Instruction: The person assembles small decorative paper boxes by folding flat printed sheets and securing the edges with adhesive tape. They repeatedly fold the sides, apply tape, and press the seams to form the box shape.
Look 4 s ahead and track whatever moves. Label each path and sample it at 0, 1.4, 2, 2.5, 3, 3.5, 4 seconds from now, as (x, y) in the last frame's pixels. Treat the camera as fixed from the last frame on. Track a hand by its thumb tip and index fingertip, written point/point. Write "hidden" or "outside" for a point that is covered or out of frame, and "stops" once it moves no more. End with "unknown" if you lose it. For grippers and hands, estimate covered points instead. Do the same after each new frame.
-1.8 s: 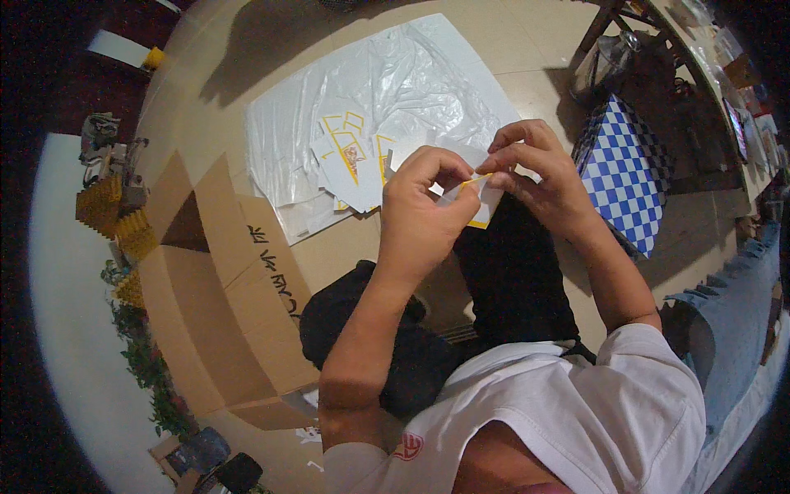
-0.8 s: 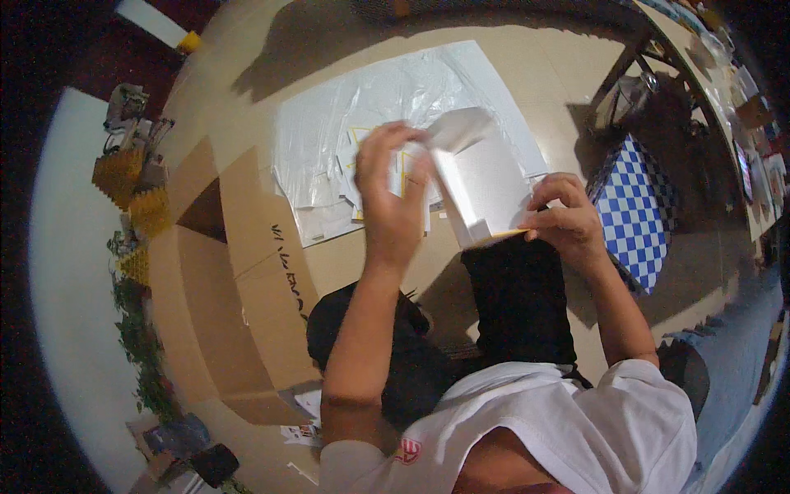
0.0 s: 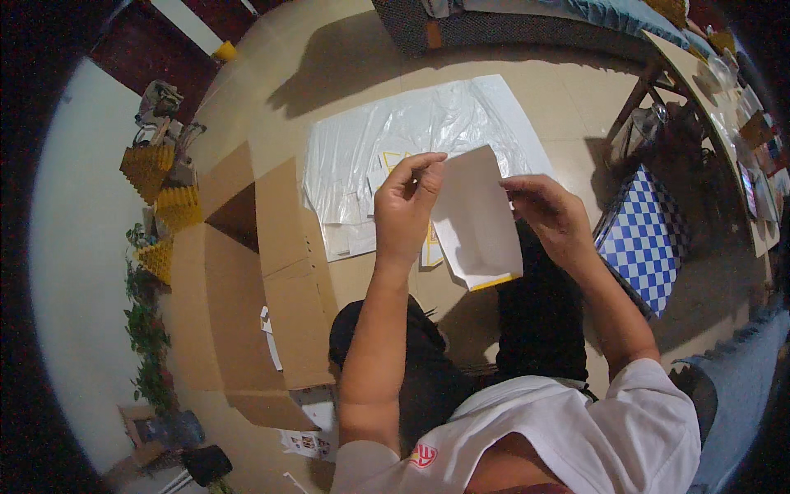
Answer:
white paper box with yellow trim: (475, 220) (472, 220) (471, 211) (479, 197) (481, 210) (477, 218) (456, 211)
left hand: (438, 168)/(442, 159) (462, 177)/(450, 164) (456, 178)/(451, 170) (457, 178)/(454, 167) (468, 180)/(464, 171) (461, 179)/(459, 172) (442, 170)/(438, 166)
right hand: (520, 204)/(508, 186) (486, 183)/(479, 160) (486, 187)/(484, 157) (489, 191)/(492, 159) (490, 185)/(492, 174) (488, 190)/(488, 174) (489, 206)/(465, 176)

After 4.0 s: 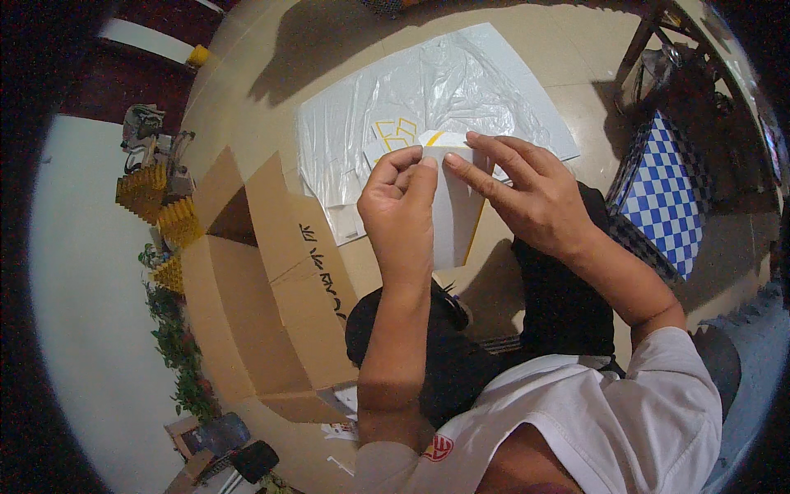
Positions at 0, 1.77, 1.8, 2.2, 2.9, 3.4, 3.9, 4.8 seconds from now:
white paper box with yellow trim: (454, 204) (487, 201) (487, 201) (488, 198) (445, 150) (209, 261) hidden hidden
gold-patterned folding paper box sheet: (447, 223) (447, 223) (447, 223) (447, 223) (447, 223) (447, 223) (447, 223) (417, 201)
left hand: (429, 158)/(425, 152) (471, 189)/(465, 181) (471, 189)/(466, 181) (474, 184)/(466, 176) (463, 190)/(454, 186) (209, 274)/(199, 272) (495, 253)/(494, 236) (466, 273)/(461, 240)
right hand: (493, 191)/(458, 161) (491, 186)/(486, 168) (490, 189)/(486, 169) (490, 185)/(491, 173) (493, 172)/(498, 159) (510, 134)/(503, 117) (459, 210)/(452, 189) (446, 193)/(445, 188)

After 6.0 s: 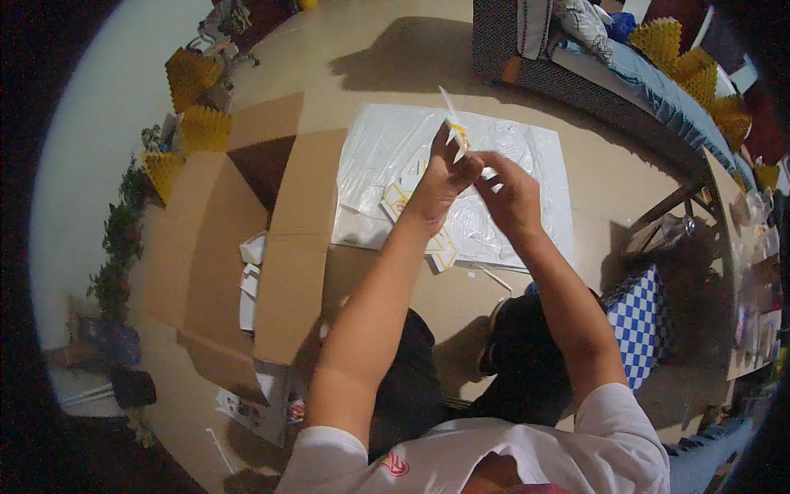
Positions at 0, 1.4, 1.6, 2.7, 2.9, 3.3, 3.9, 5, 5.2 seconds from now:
gold-patterned folding paper box sheet: (458, 130) (523, 175) (529, 172) (437, 150) (444, 140) (490, 132) (472, 117) (535, 226) (543, 231)
left hand: (476, 158)/(458, 132) (468, 167)/(463, 154) (469, 173)/(466, 158) (371, 135)/(367, 137) (400, 148)/(381, 147) (459, 176)/(444, 156) (458, 173)/(441, 154) (469, 172)/(460, 163) (474, 176)/(468, 166)
right hand: (479, 172)/(480, 160) (485, 160)/(476, 147) (479, 160)/(463, 153) (461, 190)/(455, 205) (470, 178)/(466, 189) (490, 167)/(481, 176) (471, 182)/(473, 176) (495, 161)/(481, 168) (495, 157)/(478, 166)

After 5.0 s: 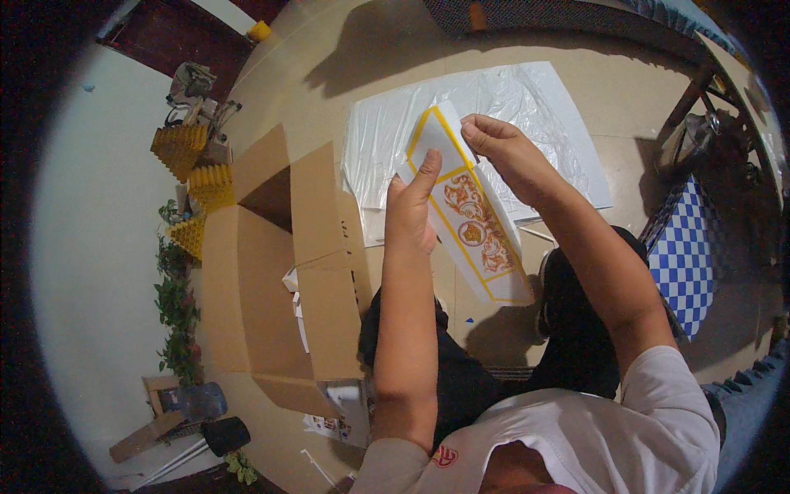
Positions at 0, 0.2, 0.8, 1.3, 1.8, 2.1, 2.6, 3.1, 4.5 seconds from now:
gold-patterned folding paper box sheet: (474, 222) (482, 230) (472, 219) (482, 212) (482, 217) (478, 216) (483, 196) (497, 167) (536, 137)
left hand: (436, 152)/(432, 142) (443, 154)/(440, 143) (432, 148)/(438, 147) (426, 150)/(440, 153) (432, 150)/(443, 150) (439, 149)/(439, 146) (467, 156)/(450, 132) (490, 168)/(462, 138) (485, 185)/(478, 187)
right hand: (464, 128)/(454, 139) (460, 124)/(447, 140) (470, 124)/(464, 134) (479, 122)/(460, 136) (477, 120)/(452, 144) (481, 118)/(458, 142) (492, 109)/(471, 128) (526, 87)/(501, 104) (596, 71)/(561, 70)

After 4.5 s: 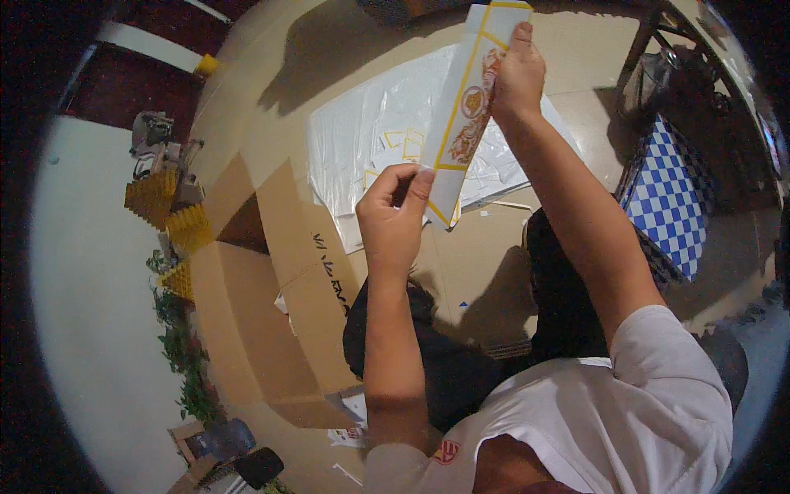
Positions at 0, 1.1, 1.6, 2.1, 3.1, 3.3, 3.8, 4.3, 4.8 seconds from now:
gold-patterned folding paper box sheet: (473, 109) (357, 120) (379, 193) (380, 200) (385, 207) (386, 211) (393, 207) (421, 187) (431, 201)
left hand: (427, 169)/(423, 173) (361, 148)/(339, 133) (361, 169)/(351, 154) (369, 179)/(360, 162) (354, 171)/(336, 147) (348, 173)/(334, 153) (355, 175)/(345, 167) (374, 178)/(360, 157) (402, 190)/(393, 178)
right hand: (524, 27)/(489, 35) (393, 116)/(393, 100) (383, 131)/(373, 84) (394, 111)/(385, 88) (383, 150)/(370, 145) (390, 171)/(366, 146) (396, 186)/(370, 143) (399, 168)/(381, 136) (419, 200)/(411, 162)

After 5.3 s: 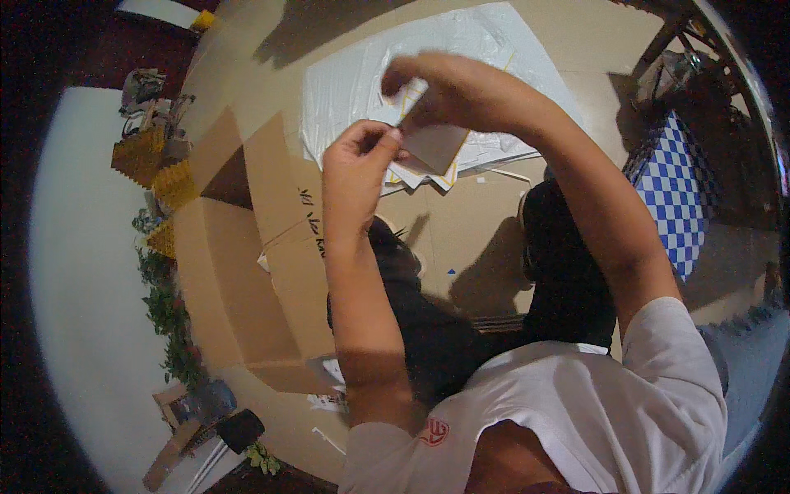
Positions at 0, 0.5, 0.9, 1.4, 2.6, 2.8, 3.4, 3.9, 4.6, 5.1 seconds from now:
gold-patterned folding paper box sheet: (434, 138) (397, 61) (394, 57) (390, 71) (448, 95) (452, 98) (407, 70) (390, 39) (398, 43) (514, 70)
left hand: (397, 133)/(397, 135) (368, 108)/(365, 108) (375, 113)/(369, 111) (363, 123)/(368, 120) (417, 131)/(420, 129) (422, 131)/(423, 133) (426, 115)/(420, 119) (441, 101)/(437, 104) (451, 105)/(452, 103) (486, 141)/(480, 147)
right hand: (415, 117)/(399, 85) (410, 78)/(439, 49) (411, 89)/(423, 42) (568, 103)/(560, 99) (561, 201)/(559, 206) (559, 205)/(558, 210) (525, 120)/(525, 99) (455, 90)/(467, 45) (460, 101)/(479, 46) (561, 12)/(522, 4)

